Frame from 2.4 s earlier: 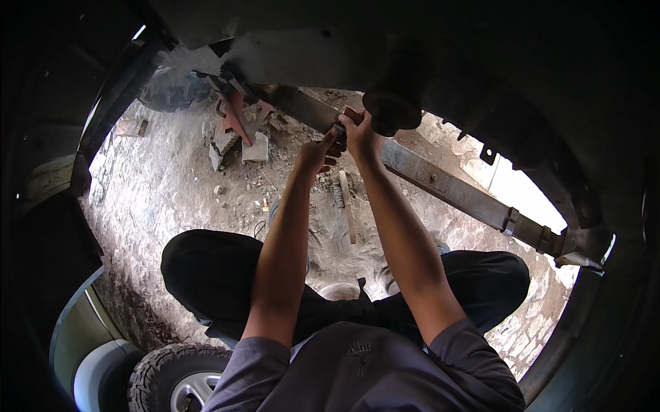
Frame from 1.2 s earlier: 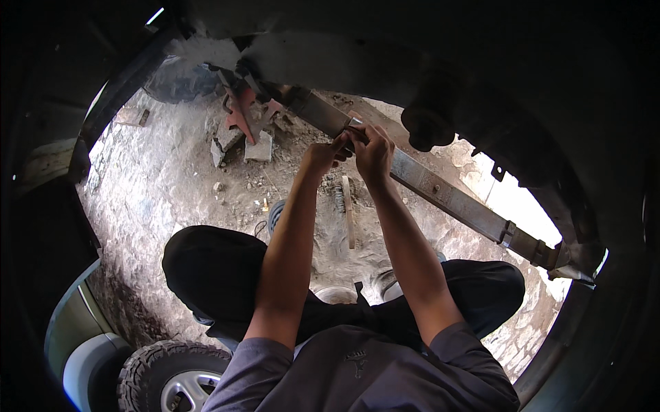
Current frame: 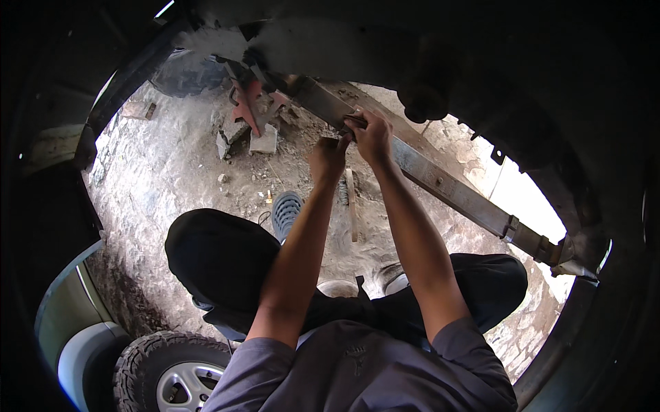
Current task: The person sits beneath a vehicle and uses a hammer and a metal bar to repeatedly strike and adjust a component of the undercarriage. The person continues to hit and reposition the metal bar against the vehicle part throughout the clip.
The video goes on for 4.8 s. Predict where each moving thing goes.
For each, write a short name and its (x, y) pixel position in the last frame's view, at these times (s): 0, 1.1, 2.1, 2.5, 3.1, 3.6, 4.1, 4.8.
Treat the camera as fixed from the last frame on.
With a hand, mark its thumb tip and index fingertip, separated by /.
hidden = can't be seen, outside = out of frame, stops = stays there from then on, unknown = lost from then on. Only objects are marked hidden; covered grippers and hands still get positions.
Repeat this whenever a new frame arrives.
right hand: (350, 122)/(355, 117) (356, 123)/(364, 118) (348, 120)/(356, 116) (361, 125)/(368, 119) (363, 124)/(365, 118) (354, 119)/(354, 113) stops

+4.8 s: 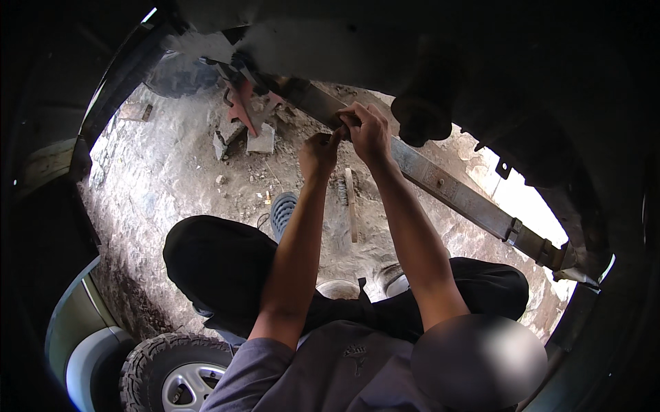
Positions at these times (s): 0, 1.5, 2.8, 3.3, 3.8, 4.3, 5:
left hand: (341, 132)/(330, 140) (339, 133)/(331, 143) (342, 134)/(333, 145) (344, 135)/(330, 145) (344, 136)/(331, 143) (347, 136)/(338, 150) (345, 137)/(335, 154)

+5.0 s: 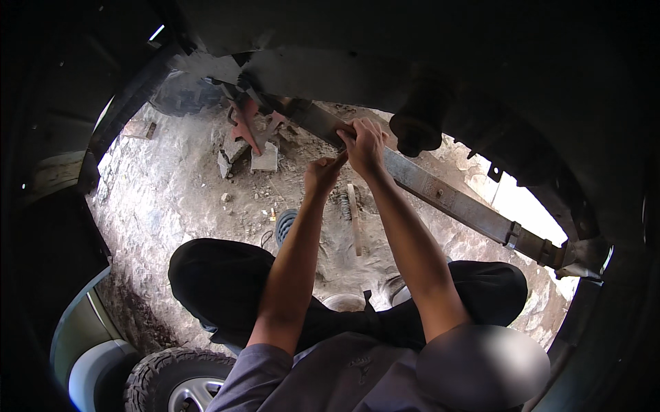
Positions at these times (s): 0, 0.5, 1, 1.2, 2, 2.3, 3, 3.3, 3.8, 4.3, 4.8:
small piece of brown sandpaper: (346, 149) (352, 151) (350, 150) (353, 151) (347, 149) (345, 148) (343, 147) (348, 149) (372, 165) (362, 174) (355, 162)
left hand: (347, 153)/(337, 170) (349, 154)/(341, 180) (349, 154)/(346, 179) (346, 151)/(354, 172) (342, 144)/(346, 164) (342, 146)/(346, 165) (342, 147)/(347, 160) (340, 149)/(344, 165) (347, 167)/(352, 173) (352, 171)/(353, 168) (351, 162)/(355, 166)
right hand: (341, 133)/(349, 126) (353, 141)/(361, 138) (345, 134)/(352, 131) (354, 139)/(361, 134) (355, 141)/(360, 135) (342, 133)/(349, 128) (340, 132)/(346, 129) (351, 143)/(356, 138) (384, 148)/(388, 147) (365, 156)/(373, 163) (360, 153)/(367, 150)

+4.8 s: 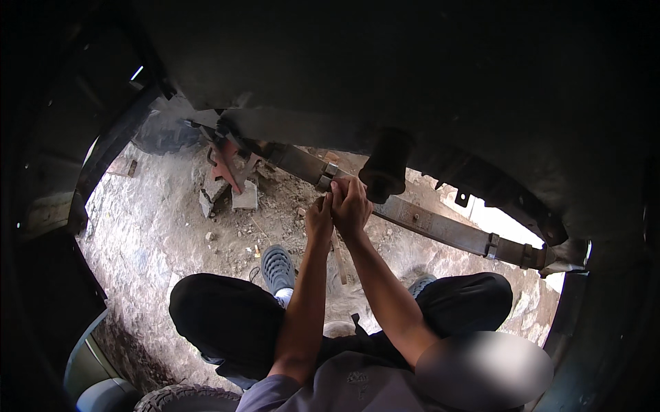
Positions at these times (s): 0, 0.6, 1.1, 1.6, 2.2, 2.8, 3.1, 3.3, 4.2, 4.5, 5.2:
small piece of brown sandpaper: (332, 195) (355, 203) (330, 182) (334, 185) (330, 184) stops
left hand: (328, 196)/(332, 199) (339, 205)/(341, 208) (320, 181)/(315, 194) (323, 182)/(319, 196) (322, 183)/(319, 199) (323, 183)/(319, 198) (321, 177)/(318, 196) stops
right hand: (336, 186)/(343, 182) (360, 185)/(361, 186) (338, 184)/(343, 178) (344, 183)/(351, 179) (337, 194)/(340, 183) (334, 192)/(334, 187) stops

